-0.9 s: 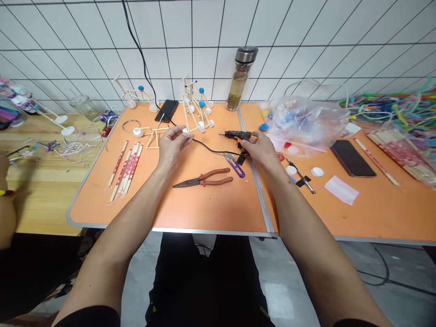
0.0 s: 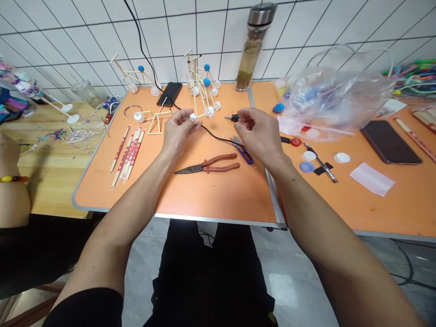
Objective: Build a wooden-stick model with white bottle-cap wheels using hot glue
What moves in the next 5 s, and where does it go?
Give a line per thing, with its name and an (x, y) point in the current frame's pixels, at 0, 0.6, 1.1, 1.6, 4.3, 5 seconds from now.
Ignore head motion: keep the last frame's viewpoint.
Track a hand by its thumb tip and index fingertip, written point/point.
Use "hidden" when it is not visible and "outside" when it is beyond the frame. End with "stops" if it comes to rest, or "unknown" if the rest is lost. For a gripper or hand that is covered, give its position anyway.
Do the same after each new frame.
black hot glue gun: (240, 119) hidden hidden hidden (251, 125) (251, 125)
stick axle frame with two white cap wheels: (201, 108) (206, 115) (214, 121) (219, 123) (200, 142) (197, 141)
stick bike frame with handlebar and one cap wheel: (155, 121) (155, 121) (155, 121) (155, 121) hidden (134, 106)
left hand: (196, 119)/(191, 113) (201, 124)/(199, 117) (208, 130)/(205, 120) (212, 133)/(209, 124) unknown
right hand: (238, 126)/(234, 115) (226, 111)/(229, 109) (225, 113)/(225, 110) (221, 116)/(223, 115) (200, 133)/(200, 135) (200, 135)/(200, 136)

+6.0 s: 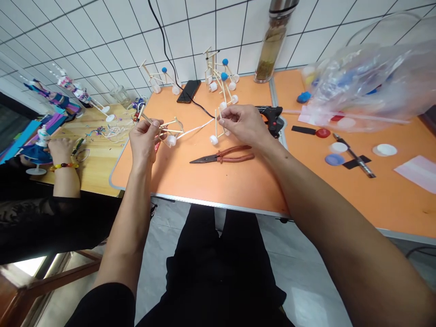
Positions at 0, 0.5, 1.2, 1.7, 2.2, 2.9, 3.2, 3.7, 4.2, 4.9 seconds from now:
stick axle frame with two white cap wheels: (219, 129) (218, 135) (211, 143) (211, 143) (211, 143) (211, 143) (211, 143) (216, 141) (215, 142) (214, 137)
stick bike frame with handlebar and one cap wheel: (163, 129) (161, 119) (153, 116) (140, 118) (118, 131) (139, 136) (169, 120) (188, 110) stops
thin reddish wire loop: hidden (174, 123) (174, 124) (173, 125) (165, 112) (154, 110) stops
left hand: (162, 116)/(160, 124) (158, 103)/(155, 114) (152, 99)/(149, 107) (130, 101)/(132, 110) (112, 116)/(114, 122) (136, 125)/(136, 131) (169, 107)/(165, 114) (189, 98)/(182, 105) (194, 102)/(188, 108) (186, 101)/(183, 108)
right hand: (220, 122)/(223, 125) (219, 130)/(223, 132) (177, 126)/(175, 121) (184, 127)/(179, 127) (171, 114)/(170, 117) (157, 104)/(156, 104) (212, 111)/(209, 116) (221, 138)/(219, 136) (222, 141)/(217, 135) (223, 132)/(215, 131)

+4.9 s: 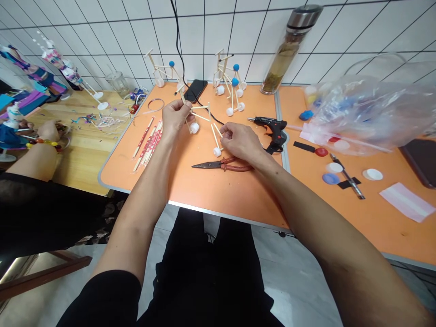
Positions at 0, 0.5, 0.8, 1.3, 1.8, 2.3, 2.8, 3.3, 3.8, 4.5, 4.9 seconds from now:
left hand: (194, 100)/(190, 107) (198, 103)/(194, 108) (203, 103)/(197, 111) (201, 105)/(196, 110) (201, 105)/(197, 109) (202, 106)/(197, 110) (201, 107)/(198, 110) (204, 107)/(198, 111) (204, 108)/(198, 111) (203, 108)/(198, 111) (200, 109)/(197, 111)
right hand: (228, 138)/(219, 136) (229, 135)/(222, 132) (228, 133)/(222, 131) (228, 133)/(221, 131) (226, 132)/(220, 130) (226, 132)/(219, 129) (226, 132)/(219, 129) (226, 131)/(218, 128) (222, 130)/(217, 130) stops

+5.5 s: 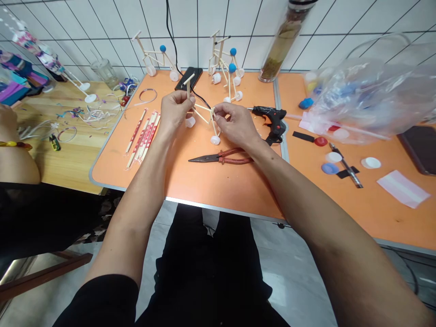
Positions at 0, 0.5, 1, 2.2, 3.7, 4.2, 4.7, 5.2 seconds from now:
stick bike frame with handlebar and one cap wheel: (196, 107) (196, 106) (196, 106) (197, 107) (196, 108) (196, 106) (193, 108) (184, 103)
left hand: (196, 98)/(193, 101) (197, 98)/(193, 101) (198, 98)/(193, 101) (196, 99)/(192, 102) (194, 107)/(189, 101) (189, 111)/(188, 98) (191, 106)/(190, 106) (179, 103)/(181, 102)
right hand: (217, 118)/(211, 119) (216, 117)/(210, 116) (213, 116)/(209, 117) (212, 119)/(212, 121) (209, 117)/(216, 122) (208, 118)/(214, 122) (205, 117)/(214, 120) (196, 114)/(206, 115)

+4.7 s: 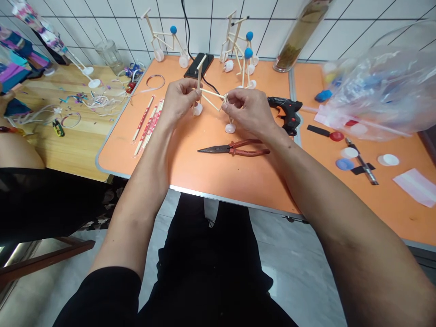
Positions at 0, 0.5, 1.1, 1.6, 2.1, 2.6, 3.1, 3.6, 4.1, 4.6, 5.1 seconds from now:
stick axle frame with two white cap wheels: (230, 120) (223, 111) stops
stick bike frame with handlebar and one cap wheel: (205, 93) (196, 87) stops
left hand: (203, 91)/(202, 91) (190, 86)/(193, 85) (193, 86)/(190, 88) (193, 87)/(189, 90) (193, 87)/(190, 90) (194, 86)/(190, 89) (193, 86)/(190, 89) (193, 86)/(189, 87) (193, 88)/(191, 85) (193, 88)/(191, 86) (195, 88)/(191, 89)
right hand: (218, 103)/(226, 108) (209, 100)/(218, 101) (215, 102)/(213, 101) (215, 101)/(213, 103) (216, 102)/(213, 102) (213, 102)/(214, 101) stops

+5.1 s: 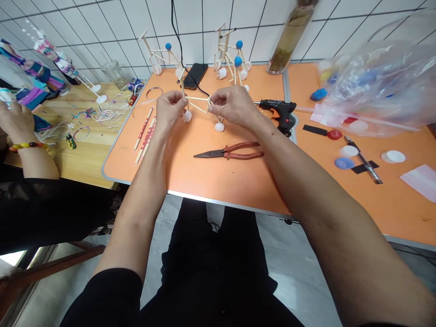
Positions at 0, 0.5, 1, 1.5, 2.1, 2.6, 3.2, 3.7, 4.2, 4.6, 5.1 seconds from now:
left hand: (189, 100)/(186, 101) (189, 99)/(185, 100) (189, 98)/(184, 98) (185, 94)/(180, 94) (181, 100)/(179, 93) (183, 96)/(180, 94) (184, 91)/(179, 92) (162, 90)/(164, 93) (201, 99)/(198, 102) (203, 106)/(202, 108) (207, 98)/(203, 106)

